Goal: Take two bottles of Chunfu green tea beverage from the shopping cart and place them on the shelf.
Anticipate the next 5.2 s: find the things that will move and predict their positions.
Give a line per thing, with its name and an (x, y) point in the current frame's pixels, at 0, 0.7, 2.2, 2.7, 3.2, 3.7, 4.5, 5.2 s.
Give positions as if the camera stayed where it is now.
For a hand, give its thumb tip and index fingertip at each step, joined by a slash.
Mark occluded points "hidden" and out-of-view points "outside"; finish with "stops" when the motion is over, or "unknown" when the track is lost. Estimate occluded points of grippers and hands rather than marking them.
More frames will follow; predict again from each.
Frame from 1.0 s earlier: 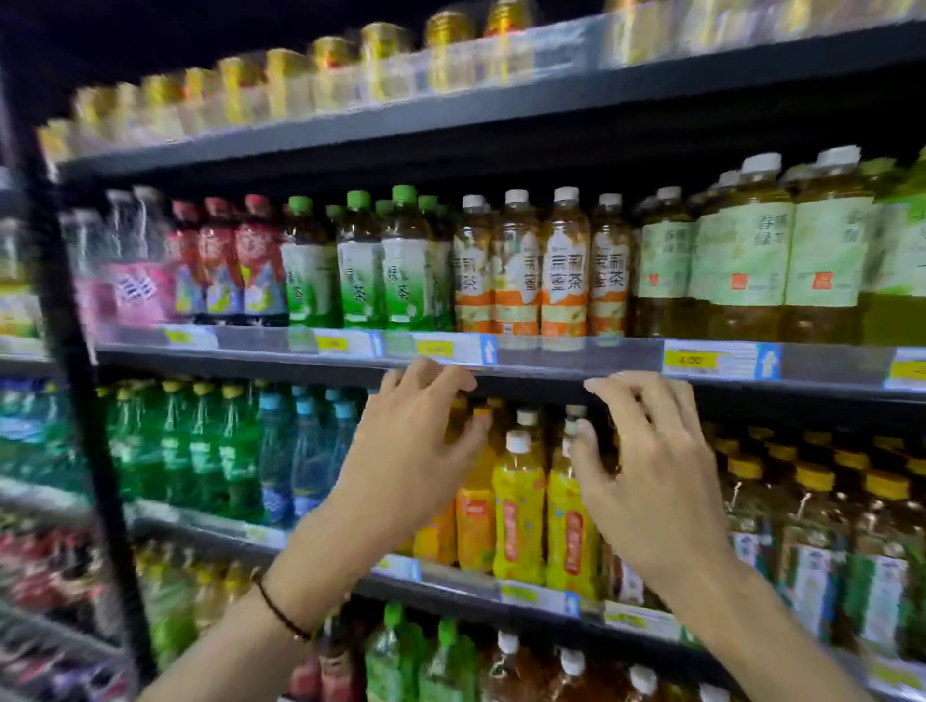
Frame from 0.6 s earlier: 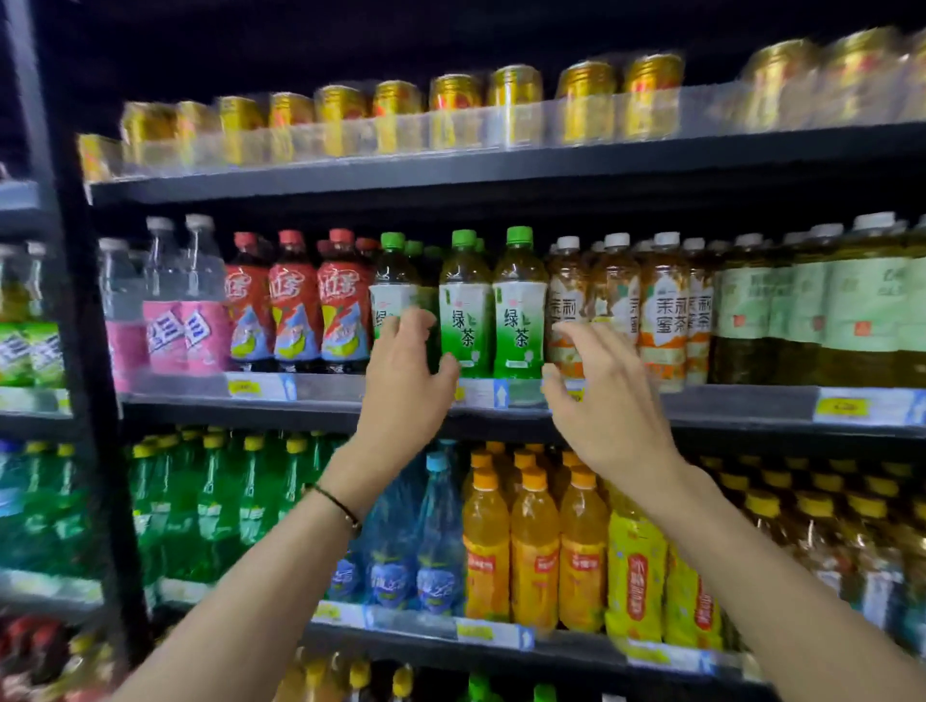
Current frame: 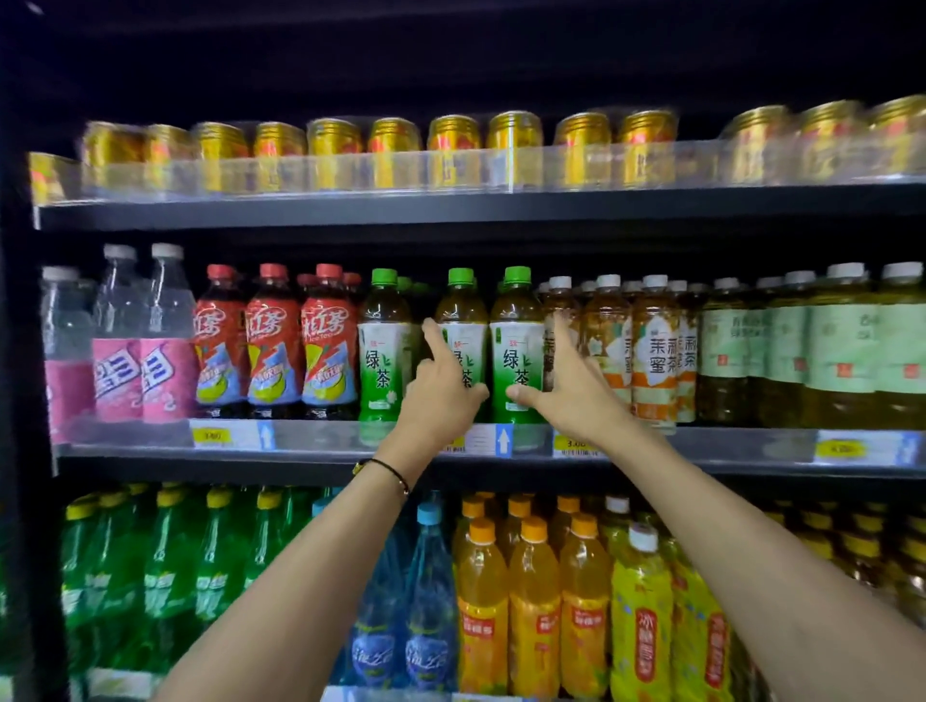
left hand: (480, 386)/(423, 315) (478, 386)/(433, 333) outside outside outside outside outside outside
right hand: (506, 389)/(560, 305) (522, 393)/(552, 332) outside outside outside outside outside outside

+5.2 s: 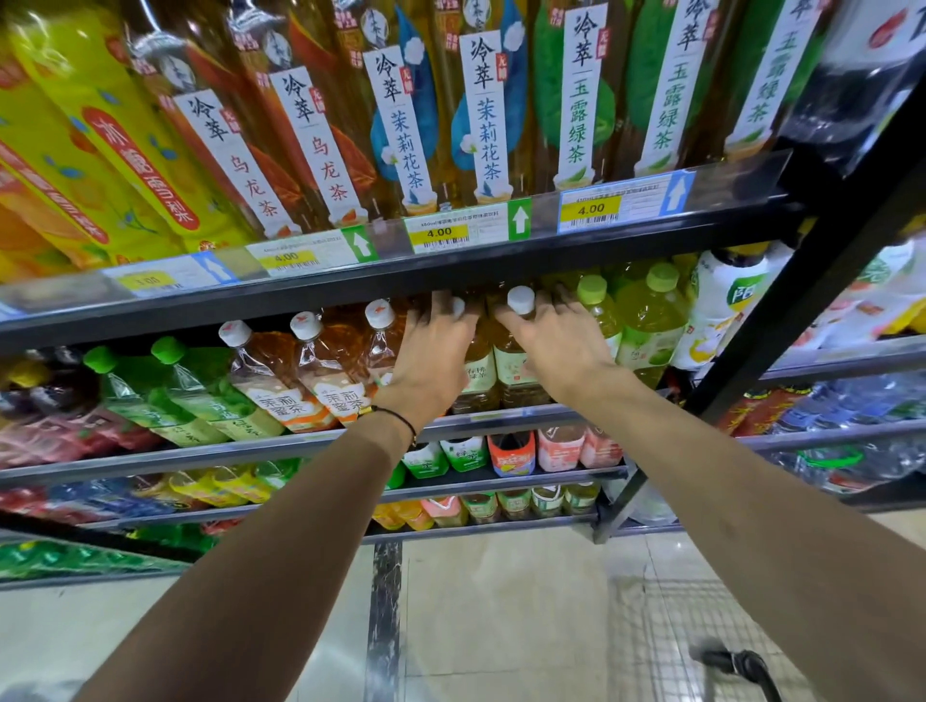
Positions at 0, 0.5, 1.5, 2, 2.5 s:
left hand: (451, 371)/(463, 329) (420, 403)/(439, 342) (427, 462)/(413, 435) (436, 452)/(420, 424) (435, 459)/(419, 432)
right hand: (532, 357)/(499, 302) (543, 383)/(516, 324) (457, 459)/(451, 430) (456, 447)/(446, 417) (452, 449)/(448, 429)

